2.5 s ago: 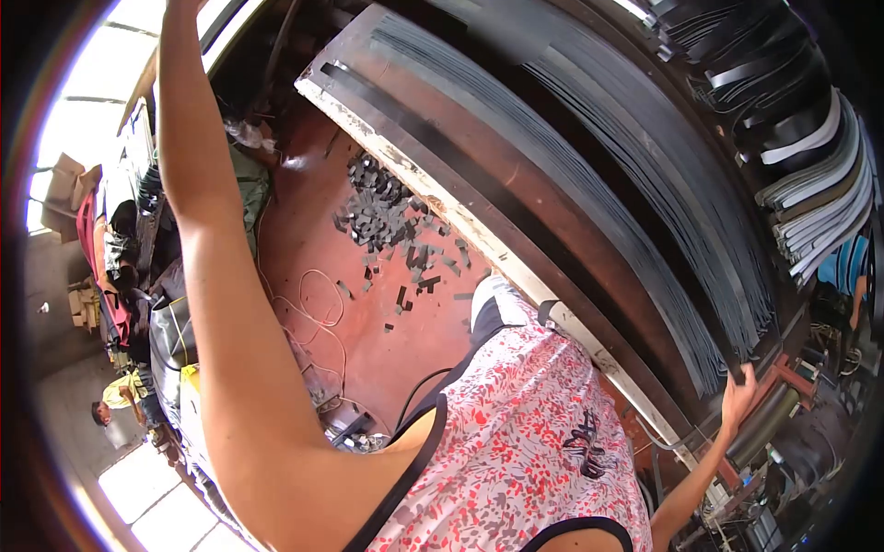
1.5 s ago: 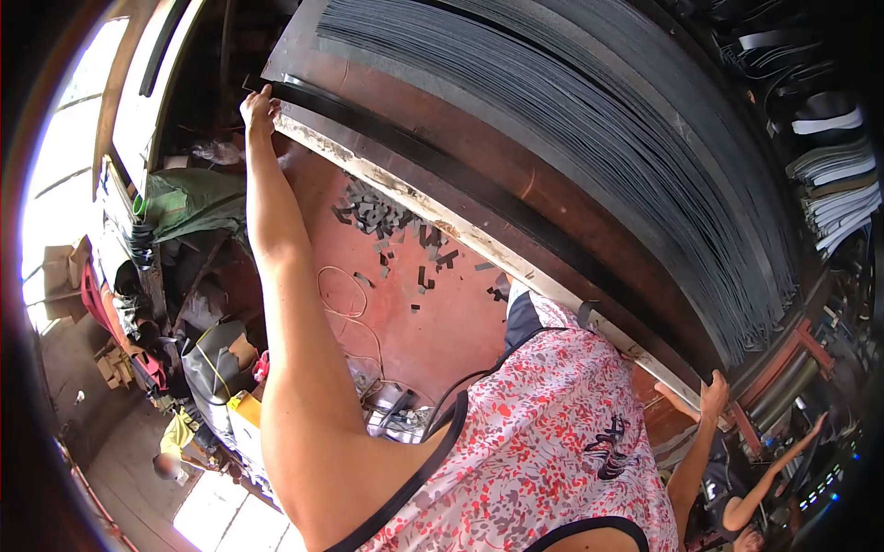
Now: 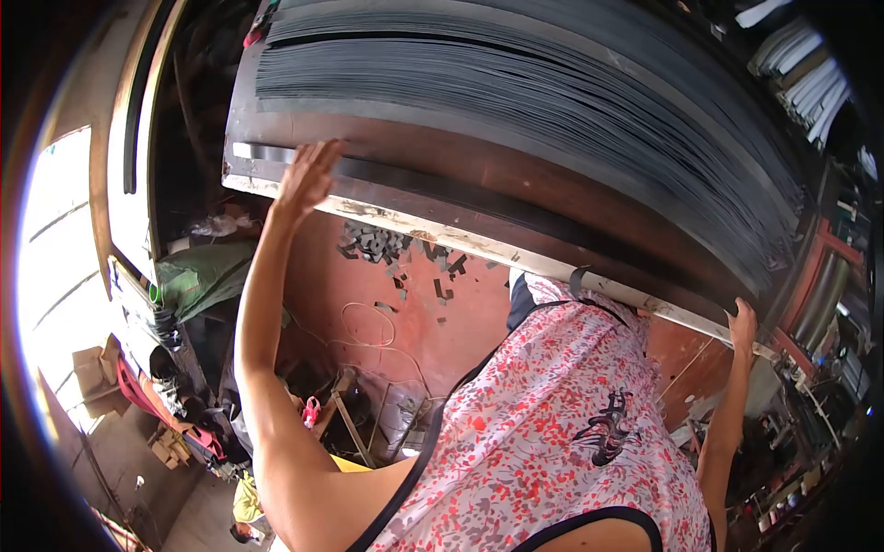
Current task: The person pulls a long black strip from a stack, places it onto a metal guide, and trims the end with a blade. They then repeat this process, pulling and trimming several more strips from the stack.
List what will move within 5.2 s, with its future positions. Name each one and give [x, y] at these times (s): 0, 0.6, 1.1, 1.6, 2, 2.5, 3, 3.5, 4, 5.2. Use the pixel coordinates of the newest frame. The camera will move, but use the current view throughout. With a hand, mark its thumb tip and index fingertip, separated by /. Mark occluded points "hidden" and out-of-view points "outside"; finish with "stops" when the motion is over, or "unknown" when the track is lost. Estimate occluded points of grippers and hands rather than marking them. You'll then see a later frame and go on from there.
long black strip: [508, 210] [580, 227] [626, 244] [635, 243] [613, 219] [567, 219] [558, 220] [571, 224] [563, 219] [576, 231]
left hand: [330, 176]/[344, 144] [410, 181]/[422, 160] [550, 230]/[586, 205] [499, 195]/[512, 167] [473, 187]/[486, 165] [470, 191]/[486, 172] [607, 250]/[630, 229] [617, 253]/[637, 239] [628, 258]/[647, 245] [693, 296]/[703, 290]
right hand: [730, 314]/[738, 296] [721, 308]/[729, 292] [707, 298]/[716, 284] [714, 306]/[723, 292] [711, 298]/[718, 283] [710, 303]/[720, 292] [706, 303]/[716, 292] stops

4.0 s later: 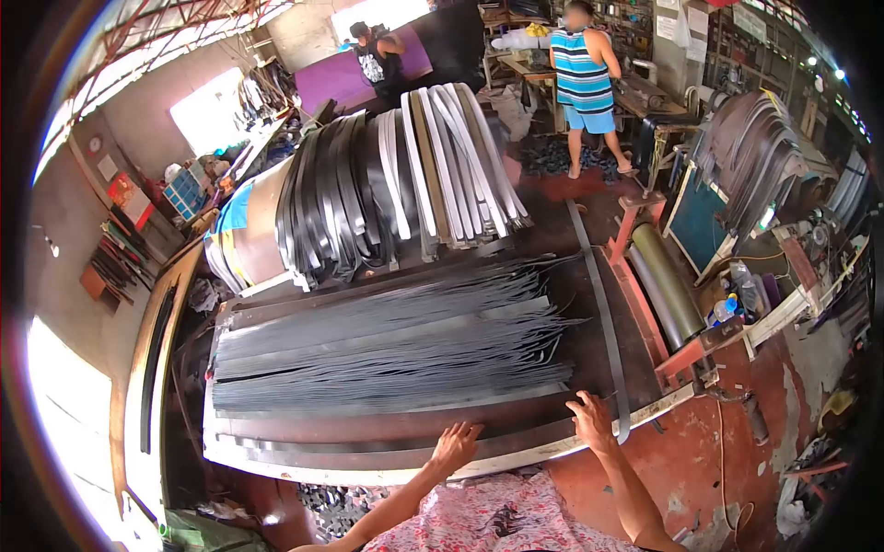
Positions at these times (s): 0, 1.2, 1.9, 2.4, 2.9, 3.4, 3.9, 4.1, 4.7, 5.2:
long black strip: [407, 443] [414, 444] [421, 445] [460, 450] [531, 441] [541, 438] [540, 442] [538, 443] [540, 444] [550, 442]
left hand: [474, 443]/[479, 425] [552, 426]/[556, 416] [554, 425]/[560, 413] [553, 420]/[557, 410] [556, 421]/[563, 411] [564, 419]/[573, 409] [562, 421]/[568, 412] [561, 422]/[568, 412] [569, 420]/[579, 410] [586, 416]/[592, 407]
right hand: [574, 418]/[569, 403] [574, 417]/[567, 406] [577, 418]/[570, 406] [583, 411]/[577, 412] [604, 423]/[611, 413] stops

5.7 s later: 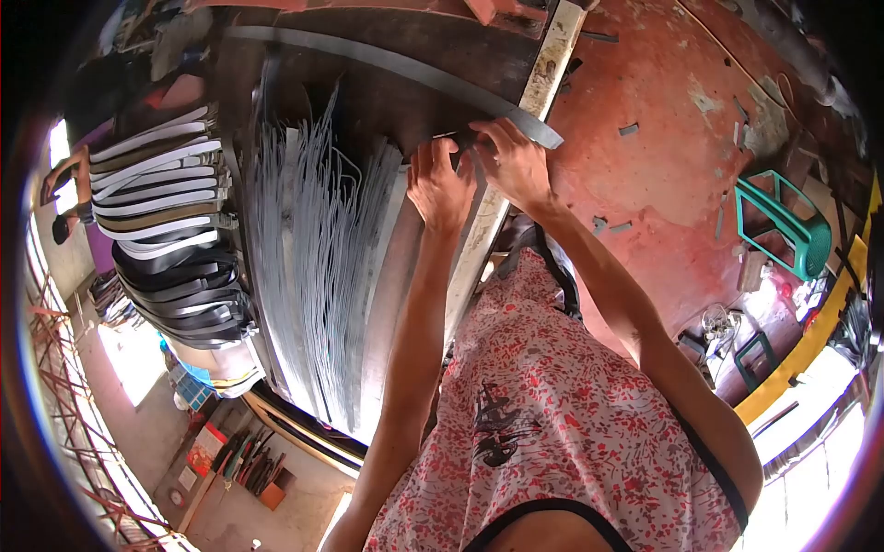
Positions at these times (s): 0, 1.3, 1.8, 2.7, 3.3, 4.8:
long black strip: [453, 248] [377, 329] stops
long black strip: hidden [306, 293] [308, 288] [318, 273] [293, 284] hidden
left hand: [463, 153]/[452, 149] [377, 277]/[372, 277] [355, 269]/[344, 262] [335, 271]/[315, 264] [309, 255]/[293, 250] unknown
right hand: [480, 145]/[476, 127] [335, 116]/[330, 115] [339, 112]/[328, 114] [349, 92]/[334, 88] [287, 100]/[275, 101] unknown

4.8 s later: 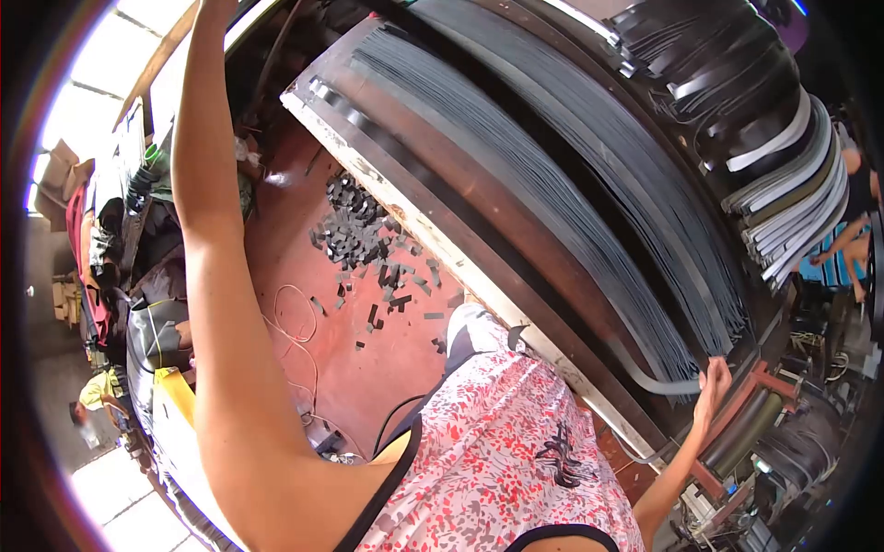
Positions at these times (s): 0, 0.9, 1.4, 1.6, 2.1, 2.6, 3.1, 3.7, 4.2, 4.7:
long black strip: hidden [445, 193] [454, 191] [450, 190] [526, 274] [572, 301] [577, 303] [618, 339] [616, 332] [598, 308]

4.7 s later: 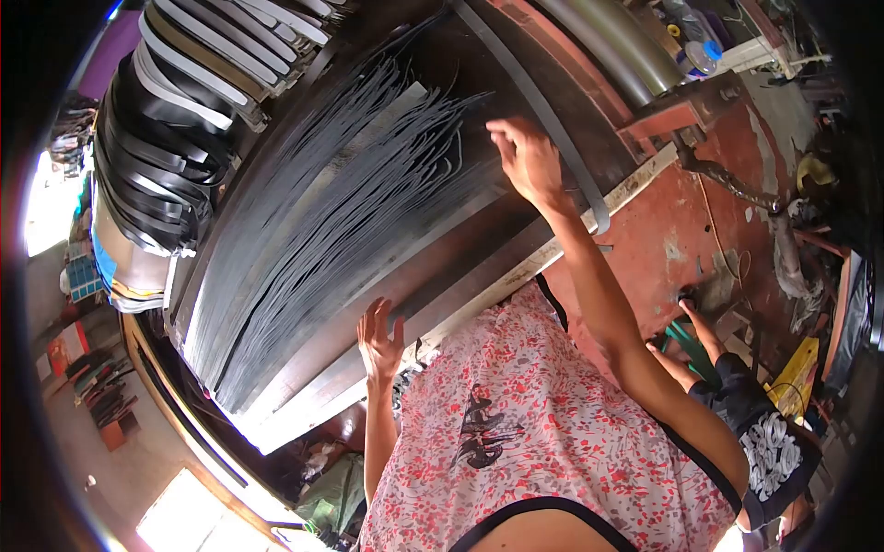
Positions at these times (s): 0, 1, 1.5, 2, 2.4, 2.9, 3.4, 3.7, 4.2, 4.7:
long black strip: hidden [317, 218] [313, 226] [297, 250] [298, 256] [297, 251] [291, 252] [281, 278] [286, 368] [244, 410]
left hand: [397, 319]/[386, 301] [393, 205]/[392, 188] [393, 202]/[392, 187] [340, 242]/[337, 230] [328, 281]/[327, 274] [397, 185]/[398, 179] [425, 168]/[417, 160] [366, 165]/[359, 165] [146, 327]/[153, 322] [121, 413]/[122, 408]
right hand: [492, 141]/[490, 132] [461, 152]/[447, 146] [451, 144]/[448, 137] [444, 150]/[441, 141] [438, 153]/[435, 147] [444, 154]/[444, 150] [435, 151]/[433, 145] [397, 181]/[405, 138] [229, 335]/[230, 308] [225, 397]/[215, 379]

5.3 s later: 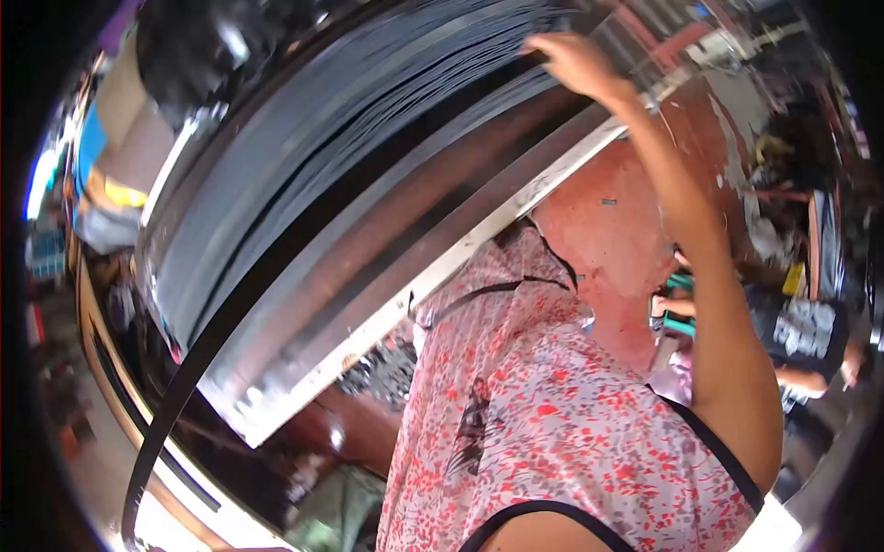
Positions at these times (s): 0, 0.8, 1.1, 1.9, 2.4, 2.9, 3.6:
long black strip: [293, 239] [362, 279] [365, 278] [383, 276] [406, 238] [395, 256] [401, 239]
left hand: [129, 471]/[125, 468] [231, 426]/[234, 430] [232, 423]/[236, 428] [313, 357]/[296, 334] [300, 358]/[290, 340] [273, 385]/[264, 371] [476, 195]/[478, 180]
right hand: [546, 59]/[522, 43] [601, 91]/[588, 87] [605, 100]/[587, 92] [602, 109]/[581, 95] [607, 103]/[591, 91] [573, 122]/[558, 106] [582, 148]/[585, 141]

